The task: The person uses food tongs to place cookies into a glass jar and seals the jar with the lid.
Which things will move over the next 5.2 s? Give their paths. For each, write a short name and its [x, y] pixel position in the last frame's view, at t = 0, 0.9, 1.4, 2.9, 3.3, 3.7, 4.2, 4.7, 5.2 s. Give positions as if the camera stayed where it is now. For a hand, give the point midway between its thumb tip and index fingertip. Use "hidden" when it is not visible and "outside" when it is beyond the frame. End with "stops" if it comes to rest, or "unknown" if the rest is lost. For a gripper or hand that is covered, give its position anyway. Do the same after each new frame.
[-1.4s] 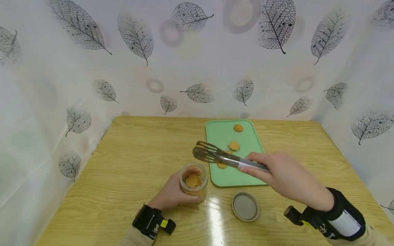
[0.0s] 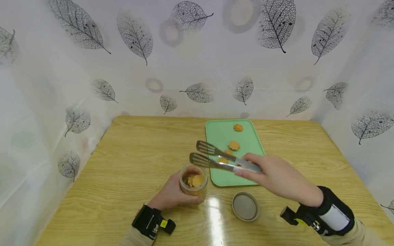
metal food tongs: [227, 162] [253, 149] [252, 150] [229, 149] [219, 170] [217, 178] [217, 178] [222, 168] [249, 146]
golden flower-shaped cookie: [234, 146] [234, 146] [235, 146] [208, 140] [194, 163] [193, 173] [193, 175] [197, 181] [197, 181]
right hand: [240, 170] [258, 151] [256, 155] [239, 159] [231, 178] [227, 184] [227, 184] [232, 173] [256, 151]

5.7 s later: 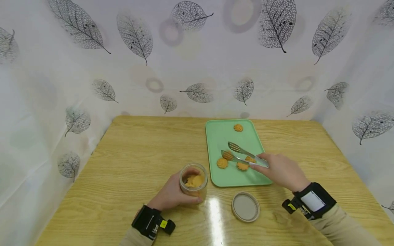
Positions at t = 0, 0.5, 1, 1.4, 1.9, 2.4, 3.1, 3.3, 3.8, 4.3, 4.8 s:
metal food tongs: [249, 159] [248, 160] [247, 160] [247, 157] [244, 141] [223, 160] [219, 177] [219, 177] [219, 178] [242, 154] [242, 167]
golden flower-shaped cookie: [228, 156] [228, 156] [229, 155] [232, 153] [223, 132] [194, 151] [193, 173] [193, 174] [194, 179] stops
right hand: [254, 162] [253, 164] [252, 164] [254, 163] [253, 149] [233, 168] [230, 184] [229, 184] [229, 182] [249, 162] [248, 170]

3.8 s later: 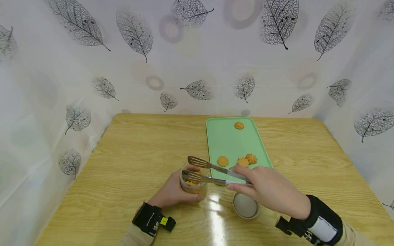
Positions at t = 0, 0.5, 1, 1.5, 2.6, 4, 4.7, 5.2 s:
metal food tongs: [220, 176] [243, 152] [242, 165] [242, 167] [218, 173] [249, 147] [282, 162] [275, 165]
golden flower-shaped cookie: [223, 161] [223, 161] [223, 161] [224, 160] [191, 168] [189, 175] stops
right hand: [229, 180] [250, 160] [249, 168] [247, 171] [229, 180] [258, 155] [289, 167] [282, 170]

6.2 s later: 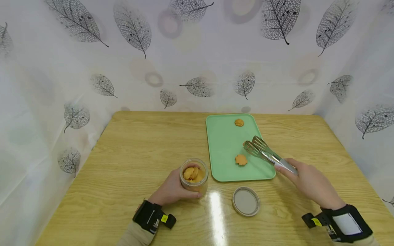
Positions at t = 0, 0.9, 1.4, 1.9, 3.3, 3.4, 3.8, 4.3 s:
metal food tongs: [272, 156] [234, 164] [227, 176] [228, 175] [262, 164] [261, 164] [250, 157] [228, 168]
golden flower-shaped cookie: [252, 147] [199, 155] [193, 169] [190, 172] stops
golden flower-shaped cookie: [241, 160] [241, 160] [241, 160] [241, 160] [242, 154] [241, 154] [224, 143] [199, 158]
right hand: [280, 164] [246, 170] [236, 182] [238, 179] [269, 172] [269, 172] [260, 165] [241, 173]

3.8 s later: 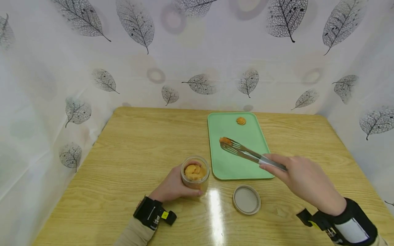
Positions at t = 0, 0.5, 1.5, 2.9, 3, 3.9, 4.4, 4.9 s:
metal food tongs: [252, 156] [230, 166] [242, 145] [256, 129] [256, 132] [250, 150] [241, 149] [225, 166]
golden flower-shaped cookie: [226, 141] [201, 156] [200, 168] stops
golden flower-shaped cookie: [241, 120] [241, 120] [241, 120] [244, 122] [243, 124] [235, 144] [215, 142] [196, 160]
right hand: [263, 164] [243, 173] [252, 151] [259, 132] [259, 135] [258, 155] [250, 155] [235, 170]

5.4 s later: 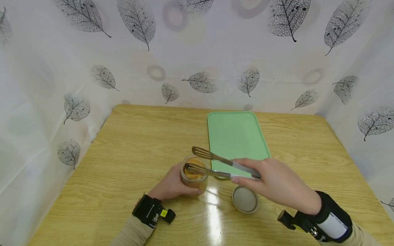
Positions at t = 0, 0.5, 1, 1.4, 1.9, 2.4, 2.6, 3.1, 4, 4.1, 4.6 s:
metal food tongs: [223, 168] [237, 150] [293, 127] [292, 146] [291, 147] [294, 155] stops
round jar lid: [246, 198] [246, 198] [246, 198] [246, 198] [246, 198] [246, 198] [246, 198] [239, 192] [195, 167] [196, 168] [193, 168]
right hand: [232, 171] [247, 153] [296, 134] [293, 150] [291, 152] [237, 179] [233, 200] [234, 195] [191, 171] [190, 171] [187, 173]

